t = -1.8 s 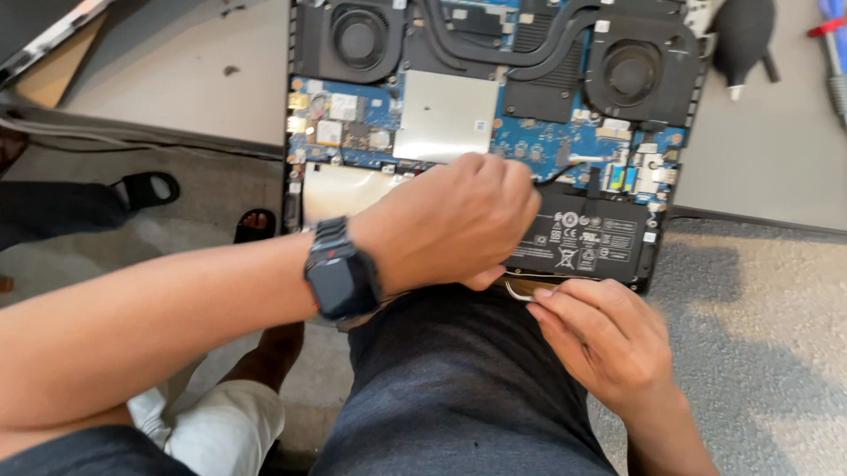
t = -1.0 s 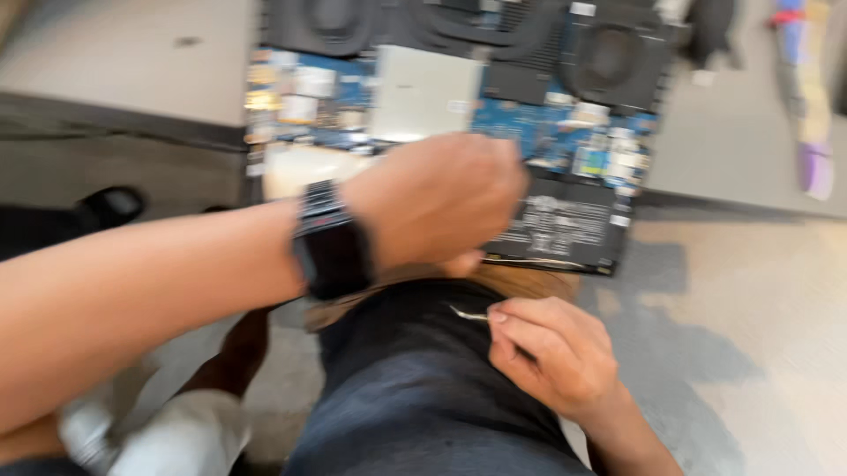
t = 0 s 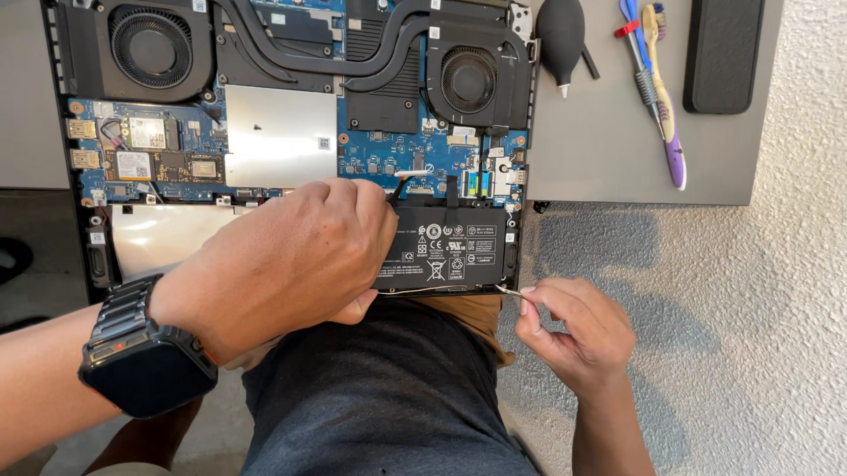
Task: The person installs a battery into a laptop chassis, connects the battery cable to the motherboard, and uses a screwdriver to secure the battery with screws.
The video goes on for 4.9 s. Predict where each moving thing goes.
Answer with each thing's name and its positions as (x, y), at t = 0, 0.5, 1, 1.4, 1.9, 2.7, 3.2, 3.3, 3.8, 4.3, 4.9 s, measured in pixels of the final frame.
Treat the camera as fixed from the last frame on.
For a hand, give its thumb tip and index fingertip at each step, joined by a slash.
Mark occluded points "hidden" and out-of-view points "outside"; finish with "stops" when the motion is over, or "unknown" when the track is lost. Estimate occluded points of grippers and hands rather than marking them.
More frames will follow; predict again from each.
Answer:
black laptop battery with cable: (393, 249) (393, 249) (388, 255) (390, 253) (387, 255) (377, 265) (377, 273) (381, 278) (403, 336) (408, 336) (450, 381)
curved metal tweezers: (535, 299) (538, 298) (556, 315) (525, 251) (526, 249) (529, 253) (530, 262) (533, 263) (629, 152) (597, 139) (597, 139)
left hand: (375, 280)/(344, 245) (375, 259)/(342, 248) (375, 266)/(342, 244) (371, 292)/(350, 242) (377, 303)/(349, 244) (373, 307)/(335, 260) (375, 319)/(334, 268) (374, 331)/(336, 275) (359, 399)/(350, 283) (368, 393)/(339, 299) (325, 384)/(385, 355)
right hand: (528, 293)/(531, 295) (524, 296)/(523, 300) (531, 322)/(534, 281) (474, 320)/(507, 210) (476, 309)/(504, 213) (473, 311)/(503, 216) (469, 303)/(508, 221) (469, 301)/(510, 221) (618, 175)/(617, 154) (574, 432)/(531, 325) (577, 432)/(511, 370)

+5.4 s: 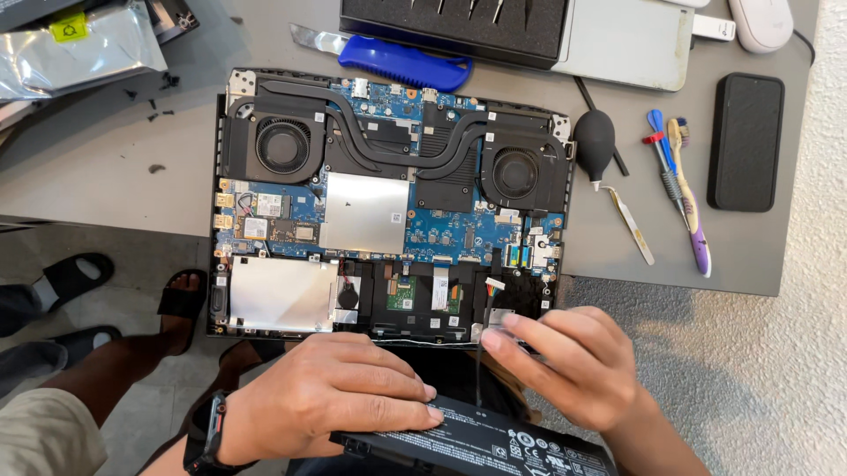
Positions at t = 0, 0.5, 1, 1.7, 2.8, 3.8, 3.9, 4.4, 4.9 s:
black laptop battery with cable: (476, 443) (475, 436) (473, 420) (467, 407) (465, 397) (442, 370) (443, 370) (442, 370) (437, 366)
left hand: (395, 440)/(435, 409) (398, 438)/(442, 411) (406, 406)/(445, 394) (396, 392)/(436, 379) (388, 390)/(434, 372) (380, 375)/(421, 361) (378, 377)/(421, 360) (383, 384)/(422, 360) (365, 379)/(416, 360)
right hand: (498, 343)/(492, 334) (494, 326)/(485, 317) (488, 306)/(480, 297) (473, 299)/(463, 287) (471, 298)/(467, 287) (465, 286)/(466, 270) (467, 285)/(465, 269) (471, 279)/(466, 267) (471, 284)/(471, 262)

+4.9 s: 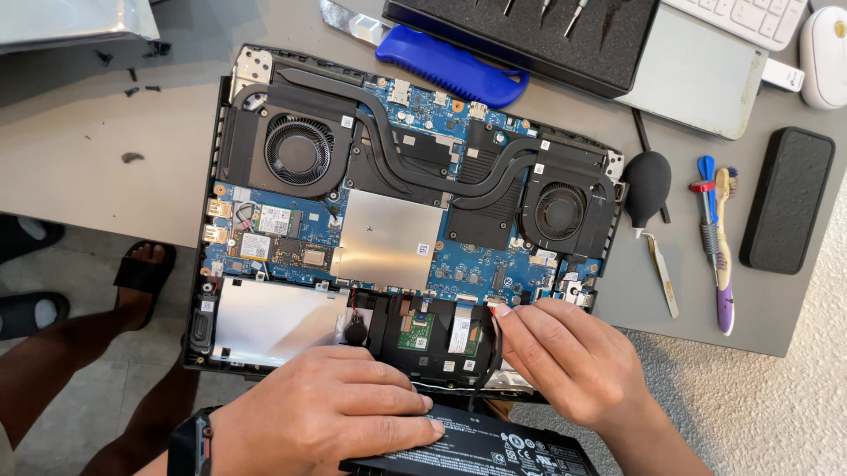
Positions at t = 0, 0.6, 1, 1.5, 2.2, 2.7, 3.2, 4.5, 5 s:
black laptop battery with cable: (468, 448) (470, 448) (469, 446) outside outside outside outside outside outside
left hand: (388, 469)/(437, 428) (392, 467)/(438, 424) (384, 468)/(438, 420) outside/(446, 442) outside outside outside outside/(439, 472) outside/(441, 468)
right hand: (502, 337)/(504, 312) (501, 323)/(500, 315) (506, 324)/(507, 315) (539, 344)/(561, 295) (611, 394)/(532, 374) (533, 364)/(526, 375) (534, 358)/(580, 316) (497, 370)/(482, 344) (501, 363)/(482, 341)

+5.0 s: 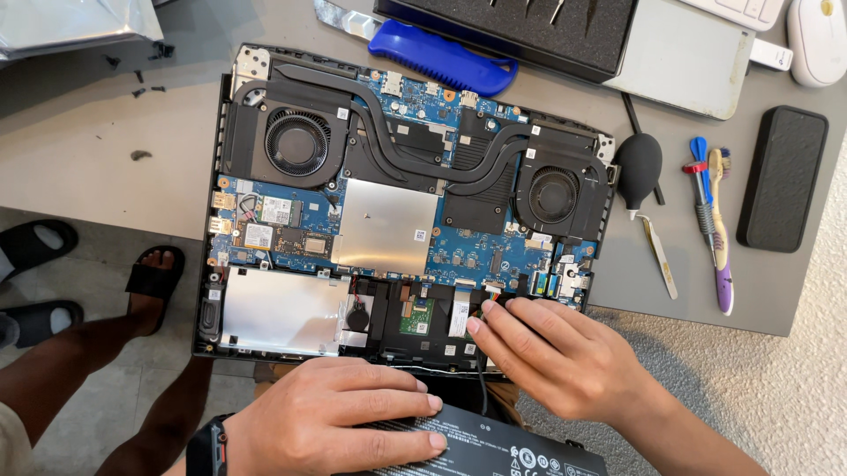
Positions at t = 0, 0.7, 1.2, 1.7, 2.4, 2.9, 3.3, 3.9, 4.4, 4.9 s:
black laptop battery with cable: (470, 450) (471, 452) (460, 446) (457, 443) (456, 441) (453, 436) (453, 432) (456, 430) (466, 433) (466, 436)
left hand: (404, 469)/(438, 441) (403, 470)/(440, 450) (400, 453)/(434, 443) (400, 454)/(432, 438) (404, 456)/(436, 431) (403, 440)/(434, 428) (405, 437)/(433, 425) (404, 435)/(435, 419) (407, 428)/(445, 416) (404, 426)/(445, 417)
right hand: (496, 344)/(477, 323) (505, 338)/(491, 319) (500, 341)/(485, 318) (506, 350)/(485, 317) (493, 341)/(482, 316) (492, 349)/(479, 318) (496, 352)/(479, 318) (509, 321)/(494, 306) (504, 302)/(508, 287) (505, 296)/(504, 282)

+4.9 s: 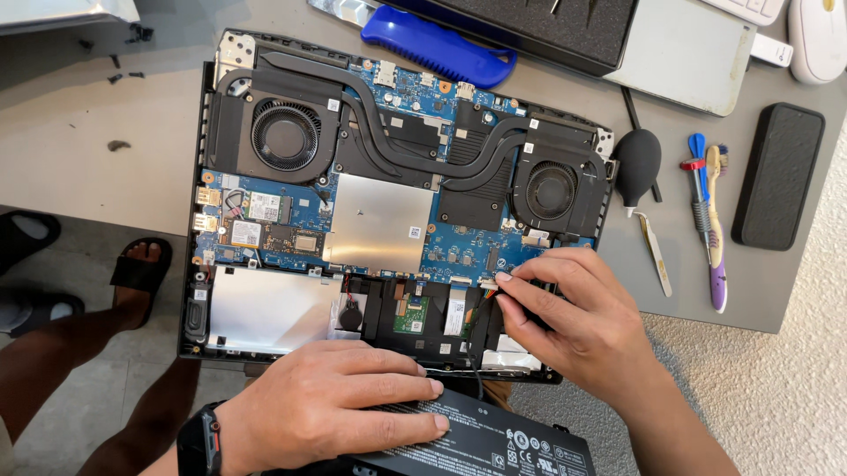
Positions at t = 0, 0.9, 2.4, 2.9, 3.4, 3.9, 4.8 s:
right hand: (502, 295)/(502, 281) (497, 292)/(501, 281) (480, 282)/(493, 287) (489, 293)/(497, 284) (506, 291)/(509, 284) (498, 284)/(510, 289) (484, 286)/(494, 288)

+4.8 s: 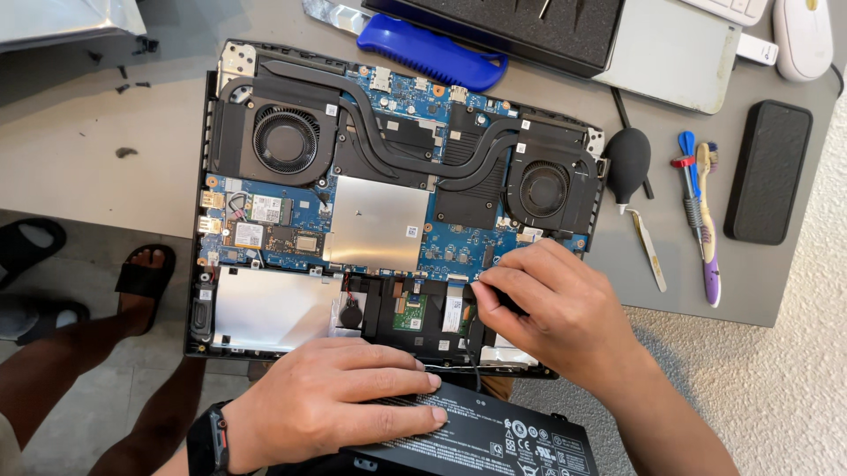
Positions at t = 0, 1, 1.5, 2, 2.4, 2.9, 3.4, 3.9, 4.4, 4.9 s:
black laptop battery with cable: (461, 434) (465, 434) (465, 426) (468, 428) (473, 436) (468, 426) (463, 425) (472, 416) (481, 437) (444, 398)
left hand: (403, 417)/(438, 413) (407, 418)/(443, 409) (405, 428)/(443, 409) (402, 427)/(446, 413) (403, 467)/(445, 418) (393, 465)/(436, 410) (393, 432)/(436, 411) (403, 436)/(441, 408) (399, 427)/(440, 417) (368, 392)/(410, 381)
right hand: (478, 282)/(487, 283) (505, 291)/(509, 282) (499, 279)/(504, 284) (501, 290)/(504, 284) (505, 330)/(468, 328) (513, 277)/(515, 264) (480, 281)/(489, 278) (484, 276)/(493, 279) (508, 348)/(484, 349) (510, 340)/(490, 322)

